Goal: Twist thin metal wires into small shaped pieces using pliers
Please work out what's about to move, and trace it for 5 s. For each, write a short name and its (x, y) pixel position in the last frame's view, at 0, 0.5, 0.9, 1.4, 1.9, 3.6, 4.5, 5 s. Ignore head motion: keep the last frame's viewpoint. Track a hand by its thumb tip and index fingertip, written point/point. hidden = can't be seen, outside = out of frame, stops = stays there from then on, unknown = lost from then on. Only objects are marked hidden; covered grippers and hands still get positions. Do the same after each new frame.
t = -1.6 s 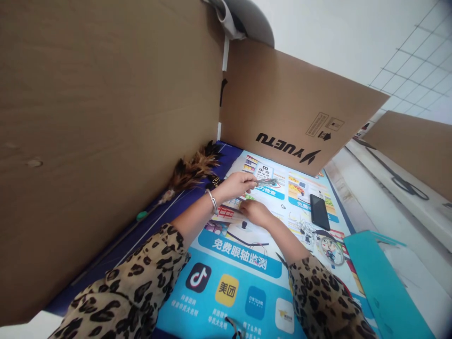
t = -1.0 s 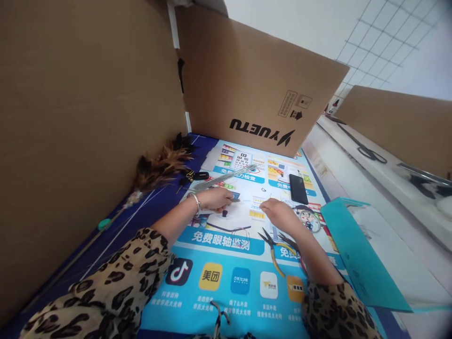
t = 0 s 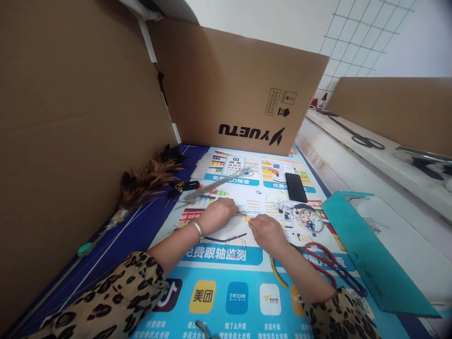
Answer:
yellow-handled pliers: (273, 263) (273, 263) (273, 263) (271, 254) (265, 242) (258, 254) stops
thin metal wire: (244, 215) (244, 215) (249, 215) (244, 206) (242, 203) (240, 207) stops
left hand: (237, 213)/(234, 215) (237, 213)/(234, 215) (236, 210)/(234, 212) (236, 207)/(237, 209) (236, 204)/(242, 204) (232, 205)/(230, 209) (238, 210)/(234, 212) (235, 212)/(234, 213)
right hand: (253, 225)/(250, 224) (254, 223)/(252, 224) (265, 226)/(268, 229) (276, 250)/(275, 248) (272, 239)/(273, 239) (250, 209)/(246, 211) stops

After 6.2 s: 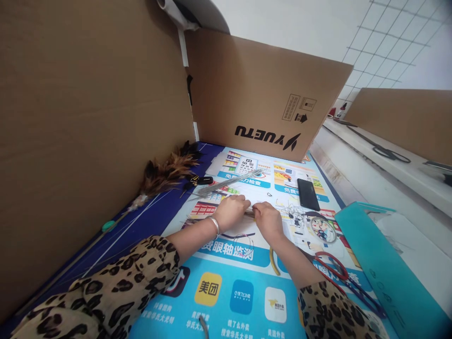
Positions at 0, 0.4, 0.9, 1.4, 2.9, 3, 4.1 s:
left hand: (245, 208)/(245, 209) (247, 204)/(248, 206) (253, 206)/(252, 206) (254, 205)/(253, 205) (252, 205)/(251, 204) (252, 205)/(251, 204) (252, 214)/(255, 213)
right hand: (258, 209)/(254, 209) (257, 208)/(254, 207) (257, 205)/(256, 204) (258, 203)/(256, 203) (256, 203)/(255, 202) (257, 203)/(255, 202) (263, 199)/(264, 201)

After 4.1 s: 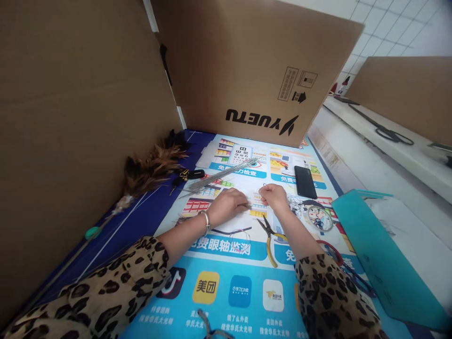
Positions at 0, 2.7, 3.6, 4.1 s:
thin metal wire: (256, 195) (257, 182) (242, 197) (242, 197)
left hand: (249, 208)/(252, 207) (242, 194)/(243, 192) (234, 201)/(233, 202) (235, 201)/(232, 203)
right hand: (260, 191)/(260, 192) (261, 182)/(258, 185) (247, 200)/(248, 203) (249, 198)/(249, 203)

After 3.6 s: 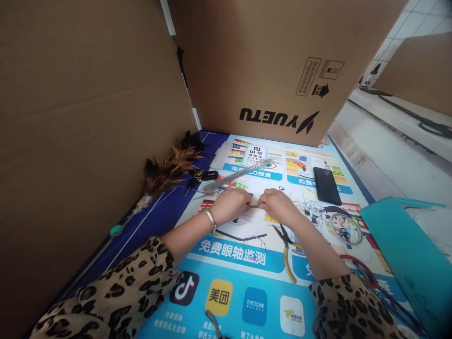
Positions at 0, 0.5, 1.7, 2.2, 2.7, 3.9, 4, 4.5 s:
thin metal wire: (256, 202) (256, 201) (271, 194) stops
left hand: (248, 205)/(247, 206) (249, 206)/(246, 208) (263, 195)/(261, 198) (263, 196)/(262, 197) (262, 195)/(262, 197) (269, 191)/(268, 192) stops
right hand: (262, 204)/(263, 208) (264, 202)/(264, 208) (277, 197)/(274, 200) (277, 196)/(274, 199) (275, 196)/(275, 197) (273, 192)/(274, 193) stops

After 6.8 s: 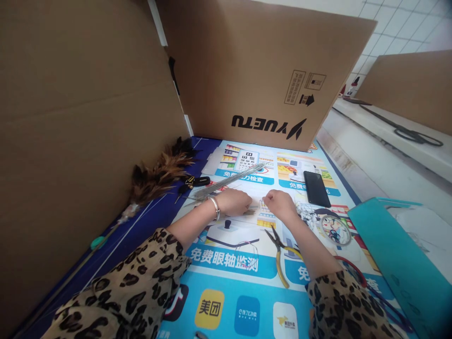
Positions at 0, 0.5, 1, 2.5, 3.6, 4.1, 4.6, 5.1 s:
left hand: (246, 207)/(244, 210) (248, 206)/(246, 208) (243, 206)/(245, 208) (245, 204)/(244, 208) (251, 197)/(253, 198) (253, 192)/(255, 195) (258, 192)/(258, 194) (261, 192)/(259, 192)
right hand: (265, 198)/(268, 202) (256, 207)/(254, 208) (255, 212)/(255, 211) (259, 204)/(258, 209) (265, 198)/(263, 199) (267, 196)/(264, 197) (263, 194)/(263, 194) (263, 193)/(264, 193)

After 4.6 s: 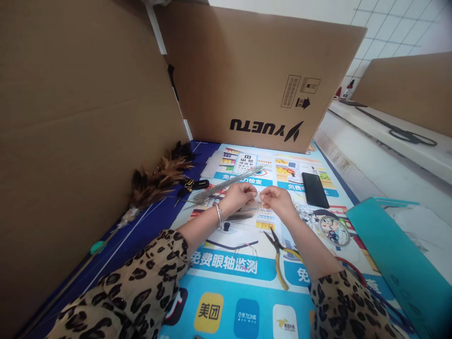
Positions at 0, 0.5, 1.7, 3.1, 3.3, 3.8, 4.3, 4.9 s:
thin metal wire: (258, 196) (259, 196) (259, 196) (253, 202) (252, 205) (249, 209) (250, 207) (249, 197)
left hand: (257, 194)/(256, 196) (259, 194)/(257, 194) (260, 194)/(258, 195) (243, 215)/(241, 215) (243, 212)/(240, 214) (242, 214)/(239, 215) (244, 211)/(243, 215) (241, 201)/(241, 205)
right hand: (261, 196)/(261, 196) (261, 195)/(262, 195) (261, 194)/(263, 195) (258, 200)/(260, 204) (257, 205)/(255, 207) (255, 215)/(251, 216) (259, 206)/(254, 208) (260, 200)/(254, 200)

